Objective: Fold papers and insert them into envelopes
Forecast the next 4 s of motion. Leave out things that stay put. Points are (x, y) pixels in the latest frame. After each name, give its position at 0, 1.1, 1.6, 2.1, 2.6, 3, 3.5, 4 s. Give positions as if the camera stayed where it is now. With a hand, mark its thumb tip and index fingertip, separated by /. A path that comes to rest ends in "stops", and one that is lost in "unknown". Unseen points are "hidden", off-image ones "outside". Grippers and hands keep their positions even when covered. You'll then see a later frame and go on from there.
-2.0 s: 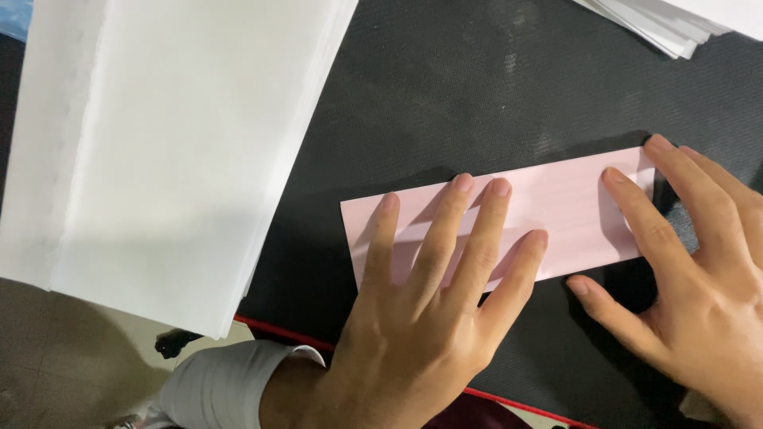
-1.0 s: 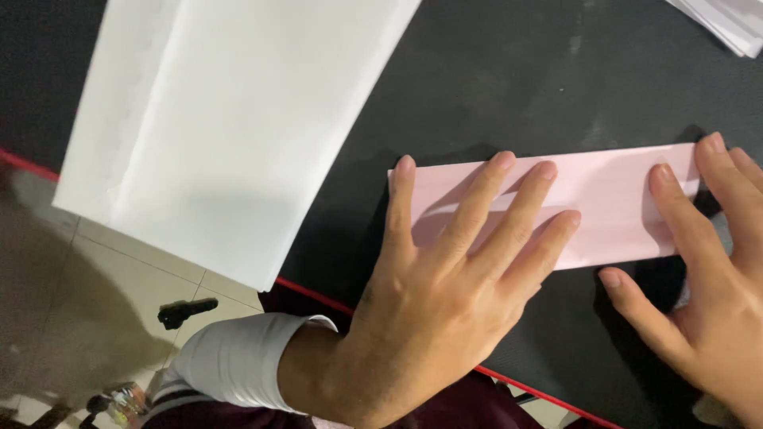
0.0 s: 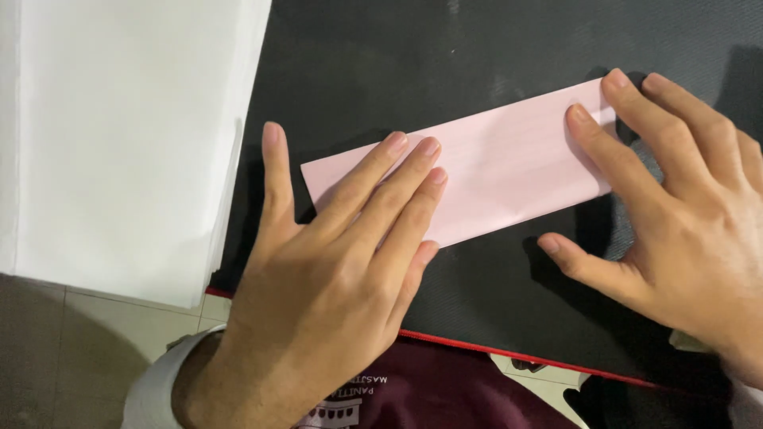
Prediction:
folded pink paper: (471, 176) (419, 341) (447, 335) (483, 269) (495, 320) (529, 361) (563, 377) (548, 379)
left hand: (435, 234)/(440, 174) (367, 251)/(435, 207) (370, 299)/(438, 231) (376, 313)/(443, 228) (376, 287)/(442, 209) (383, 293)/(450, 214) (380, 287)/(464, 218) (382, 298)/(455, 223)
right hand: (538, 233)/(575, 120) (402, 273)/(544, 238) (511, 231)/(610, 206) (635, 177)/(610, 89) (512, 296)/(508, 210) (539, 326)/(561, 231) (399, 421)/(404, 318) (618, 302)/(605, 254)

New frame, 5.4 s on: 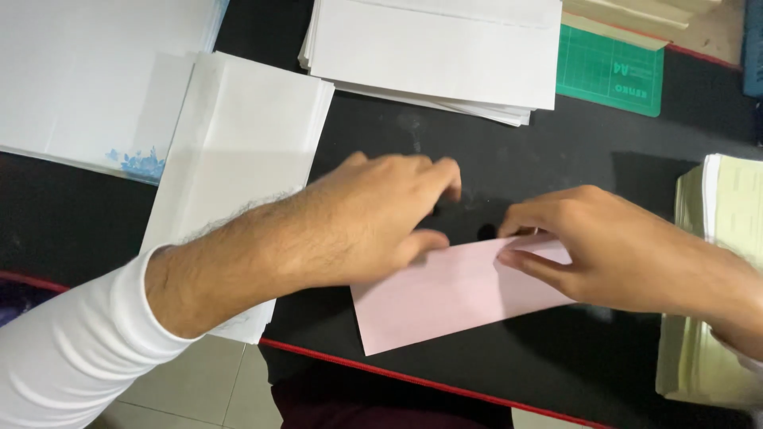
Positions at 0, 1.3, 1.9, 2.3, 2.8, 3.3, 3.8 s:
folded pink paper: (471, 290) (578, 391) (578, 391) (578, 391) (478, 312) (486, 317) (520, 234)
white envelope: (435, 48) (486, 302) (495, 349) (429, 388) (427, 390) (445, 403) (427, 406)
left hand: (435, 253)/(448, 201) (448, 379)/(440, 368) (413, 350)/(450, 297) (368, 370)/(408, 312) (351, 350)/(398, 327) (373, 366)/(424, 332) (423, 351)/(428, 322)
right hand: (504, 265)/(512, 260) (560, 247)/(510, 226) (569, 287)/(514, 275) (534, 274)/(495, 265) (506, 305)/(510, 256) (522, 274)/(496, 237) (574, 194)/(557, 171)

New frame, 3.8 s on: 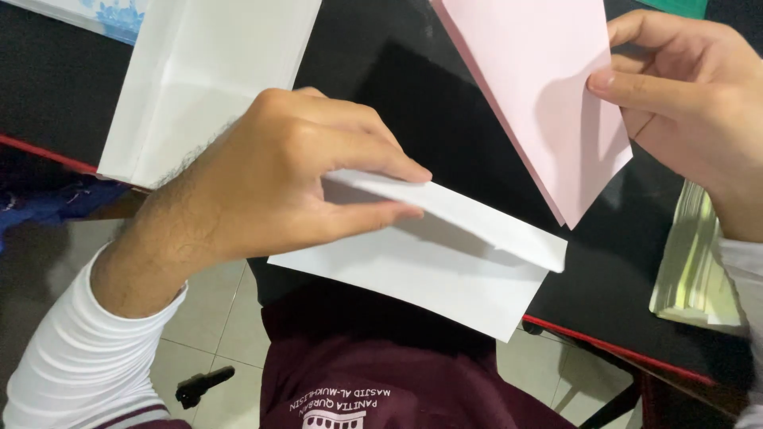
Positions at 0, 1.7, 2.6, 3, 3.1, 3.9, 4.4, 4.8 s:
folded pink paper: (536, 83) (526, 152) (537, 138) (539, 139) (541, 149) (545, 183) (569, 198) (582, 216)
white envelope: (417, 248) (431, 219) (432, 222) (432, 222) (431, 223) (449, 230) (460, 245) (458, 254)
left hand: (417, 210)/(425, 177) (460, 107)/(431, 82) (494, 270)/(481, 198) (503, 253)/(500, 219) (505, 249)/(495, 228) (531, 254)/(503, 244) (528, 260)/(509, 265) (509, 266)/(502, 275)
right hand: (596, 79)/(581, 55) (535, 158)/(517, 152) (549, 122)/(547, 121) (560, 133)/(553, 131) (553, 143)/(545, 143) (528, 146)/(551, 167) (536, 152)/(549, 162) (532, 167)/(557, 197)

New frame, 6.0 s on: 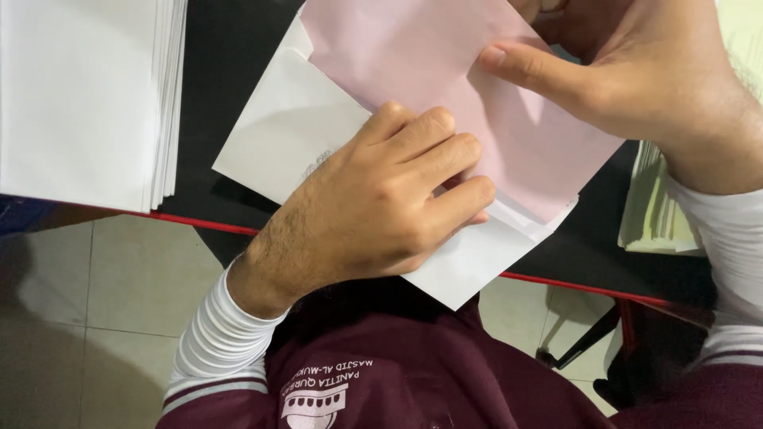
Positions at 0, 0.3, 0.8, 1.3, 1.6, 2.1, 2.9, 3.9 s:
folded pink paper: (465, 95) (450, 91) (465, 111) (443, 87) (438, 88) (407, 101) hidden hidden
white envelope: (393, 167) (391, 166) (389, 177) (396, 156) (405, 158) (421, 144) (436, 147) (48, 120)
left hand: (477, 175)/(449, 196) (501, 183)/(453, 186) (458, 169)/(459, 205) (471, 168)/(465, 199) (493, 187)/(481, 200) (496, 170)/(478, 214) (380, 110)/outside outside
right hand: (478, 50)/(552, 46) (462, 74)/(474, 20) (469, 90)/(486, 91) (467, 94)/(460, 91) (468, 105)/(447, 104) (486, 124)/(446, 41) (467, 132)/(413, 62) (234, 90)/outside

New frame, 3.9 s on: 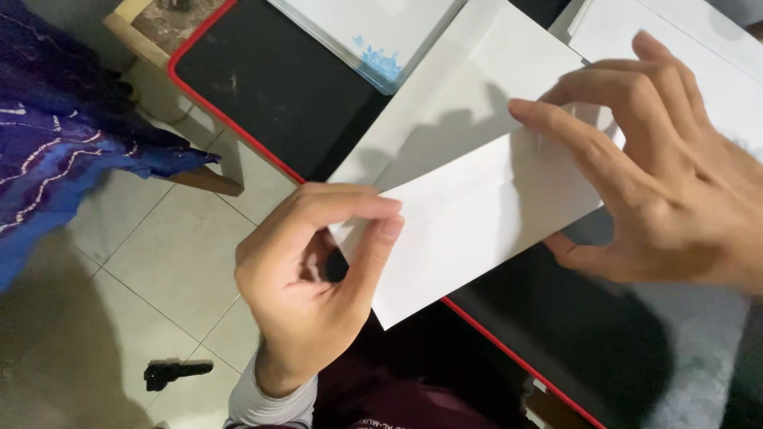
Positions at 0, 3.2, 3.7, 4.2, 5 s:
white envelope: (477, 214) (589, 181) stops
yellow printed form: hidden outside outside outside (658, 341)
left hand: (392, 212)/(391, 209) (620, 344)/(640, 313) (733, 378)/outside (622, 289)/(625, 265) outside/(628, 418)

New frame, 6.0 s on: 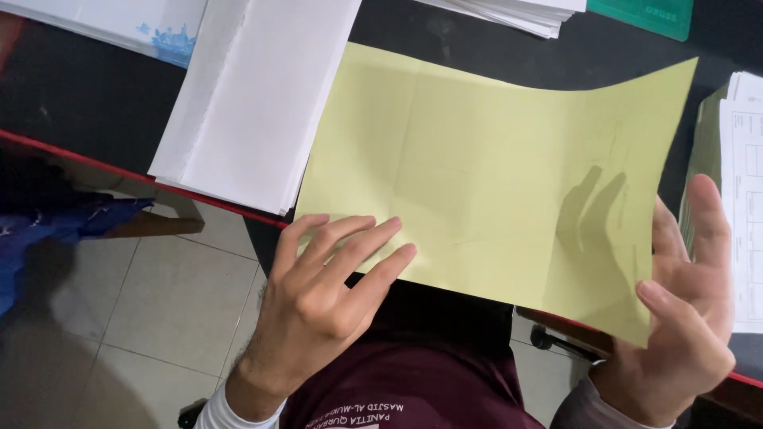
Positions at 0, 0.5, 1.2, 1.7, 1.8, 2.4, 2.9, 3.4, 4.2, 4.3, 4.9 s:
yellow printed form: (489, 188) (520, 208) (448, 208) (452, 237) (429, 241) (422, 249) (421, 263) (428, 272) (392, 301) stops
left hand: (387, 250)/(406, 251) (425, 281)/(433, 287) (330, 281)/(288, 235) (351, 307)/(339, 227) (353, 306)/(344, 228) (380, 319)/(330, 212) (390, 297)/(363, 237) (339, 316)/(336, 303) (303, 306)/(303, 303) (314, 303)/(316, 279) (380, 263)/(394, 232)
right hand: (637, 307)/(677, 206) (754, 308)/(752, 214) (593, 283)/(611, 226) (618, 322)/(622, 220) (586, 322)/(584, 242) (472, 259)/(492, 199) (457, 291)/(497, 201) (537, 275)/(569, 154) (451, 254)/(455, 227) (445, 246)/(448, 238) (423, 255)/(429, 250)

